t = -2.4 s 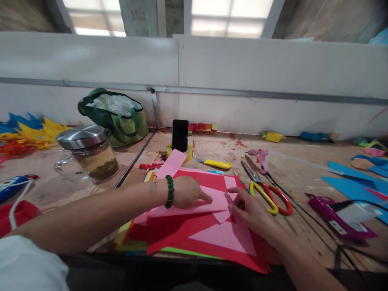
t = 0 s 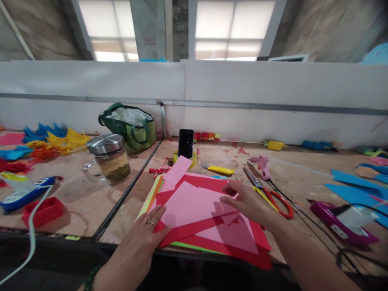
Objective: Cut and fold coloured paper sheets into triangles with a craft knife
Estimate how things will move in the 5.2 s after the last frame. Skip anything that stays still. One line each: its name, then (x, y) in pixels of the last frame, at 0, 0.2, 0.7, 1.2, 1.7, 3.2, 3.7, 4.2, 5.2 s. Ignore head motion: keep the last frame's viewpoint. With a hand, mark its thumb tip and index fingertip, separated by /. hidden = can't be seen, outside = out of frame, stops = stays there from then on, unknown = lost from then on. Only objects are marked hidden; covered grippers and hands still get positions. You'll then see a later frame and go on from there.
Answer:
pink paper sheet cut to a triangle: (193, 205) (188, 206) (190, 186) (206, 213) (203, 202) stops
left hand: (152, 243)/(170, 229) (149, 241)/(170, 228) (169, 209)/(157, 182) (176, 223)/(195, 220) (183, 204)/(179, 212) (184, 207)/(186, 196) (184, 207)/(185, 196) (182, 207)/(185, 195) (187, 215)/(201, 218)
right hand: (223, 199)/(224, 196) (212, 209)/(215, 198) (218, 194)/(228, 195) (234, 227)/(215, 221) (220, 206)/(230, 215) (221, 214)/(220, 199) (221, 213)/(219, 200) (221, 213)/(219, 199) (211, 225)/(206, 225)

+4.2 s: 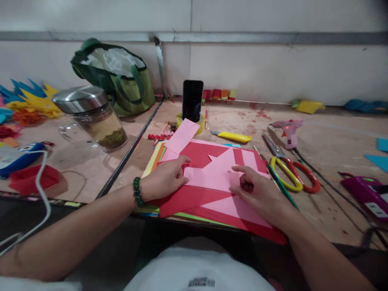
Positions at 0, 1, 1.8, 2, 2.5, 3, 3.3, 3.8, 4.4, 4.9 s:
pink paper sheet cut to a triangle: (213, 174) (215, 174) (218, 175) (218, 176) (218, 176) (227, 174) (225, 176) (230, 195) (238, 196) (238, 196)
green craft knife: (283, 188) (283, 188) (283, 188) (283, 188) (283, 188) (283, 188) (282, 182) (296, 214) (278, 231) (276, 231)
left hand: (187, 178)/(191, 165) (193, 186)/(209, 189) (172, 192)/(189, 189) (174, 191)/(190, 190) (173, 192)/(189, 191) (216, 189)/(220, 172) (219, 189)/(215, 171) (228, 191)/(222, 194) (224, 205)/(242, 196) unknown
right hand: (233, 185)/(231, 169) (220, 197)/(214, 196) (255, 201)/(236, 201) (265, 205)/(243, 203) (243, 204)/(233, 202) (293, 184)/(293, 189) (286, 190)/(285, 188) (307, 225)/(289, 213) (295, 241)/(276, 229) (294, 240)/(277, 233)

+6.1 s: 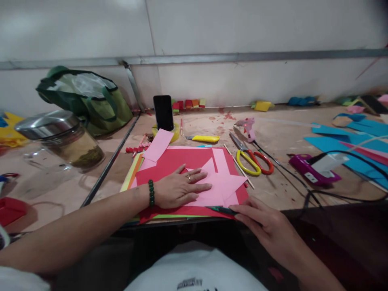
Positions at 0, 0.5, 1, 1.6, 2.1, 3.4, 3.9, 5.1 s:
pink paper sheet cut to a triangle: (207, 188) (207, 187) (206, 186) (204, 185) hidden (206, 173) stops
pink paper offcut strip: hidden hidden hidden hidden hidden (201, 193) (202, 191) (157, 141)
green craft knife: (224, 210) (216, 211) (204, 211) (196, 212) (187, 213) (254, 161) (252, 165) (254, 169)
right hand: (241, 215)/(230, 210) (232, 214)/(222, 209) (223, 214)/(213, 209) (218, 216)/(209, 209) (208, 217)/(200, 211) (261, 169)/(255, 159) (255, 171)/(250, 165) (210, 175)/(213, 168)

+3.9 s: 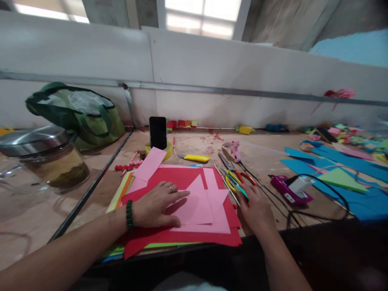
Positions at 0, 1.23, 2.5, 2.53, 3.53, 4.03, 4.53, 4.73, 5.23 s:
pink paper sheet cut to a triangle: (197, 193) (197, 193) (189, 196) (188, 196) (164, 157) (136, 153) (157, 174) (161, 172) (153, 177)
pink paper triangle: (217, 199) (217, 199) (208, 199) (208, 199) (183, 152) (152, 156) (163, 168) (166, 168) (160, 170)
pink paper offcut strip: (193, 213) (150, 160) (150, 168) (150, 168) hidden hidden hidden hidden hidden
red paper sheet: (153, 235) (153, 235) (153, 235) (153, 235) (153, 235) (167, 201) (179, 210) (182, 216) (188, 212)
left hand: (181, 224)/(189, 193) (151, 161)/(148, 165) (181, 203)/(178, 191) (180, 200)/(176, 192) (164, 163)/(164, 157) (141, 153)/(138, 149) (158, 179)/(162, 159) (168, 189)/(170, 166) (180, 230)/(181, 240)
right hand: (241, 192)/(237, 185) (200, 196)/(203, 188) (212, 202)/(212, 184) (211, 202)/(212, 184) (206, 158)/(202, 153) (191, 212)/(183, 200) (217, 232)/(205, 232) (221, 246)/(206, 240) (216, 224)/(208, 211)

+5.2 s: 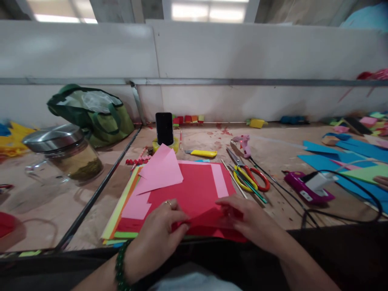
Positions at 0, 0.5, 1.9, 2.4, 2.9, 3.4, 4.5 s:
red paper sheet: (195, 206) (189, 206) (190, 208) (191, 208) (192, 212) (186, 222) (187, 217)
left hand: (186, 223)/(187, 233) (176, 219)/(168, 232) (180, 231)/(182, 213) (180, 243)/(188, 218) (181, 233)/(183, 214) (190, 207)/(187, 200) (201, 201)/(197, 196)
right hand: (223, 219)/(215, 207) (208, 198)/(208, 193) (201, 223)/(204, 201) (198, 223)/(204, 203) (206, 223)/(215, 225) (213, 223)/(218, 228) (220, 208)/(223, 211)

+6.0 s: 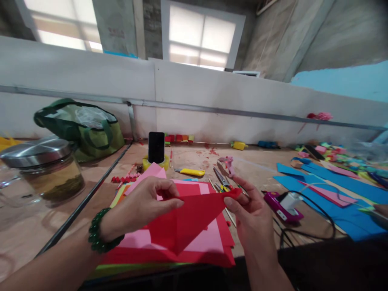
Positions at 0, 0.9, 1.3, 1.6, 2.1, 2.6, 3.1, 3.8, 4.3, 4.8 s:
red paper sheet: (188, 218) (189, 223) (191, 225) (191, 225) (185, 235) (185, 233) (185, 234) (186, 234) (184, 235) (182, 236)
left hand: (182, 201)/(174, 206) (185, 206)/(180, 204) (185, 209)/(179, 209) (186, 210)/(180, 209) (185, 213)/(181, 209) (185, 210)/(180, 209) (185, 213)/(179, 212) stops
right hand: (225, 196)/(234, 178) (239, 199)/(247, 184) (237, 202)/(249, 185) (242, 199)/(250, 185) (239, 200)/(248, 184) (239, 203)/(251, 187) (241, 205)/(252, 188) (240, 203)/(252, 188) (240, 203)/(248, 189) (234, 205)/(243, 188)

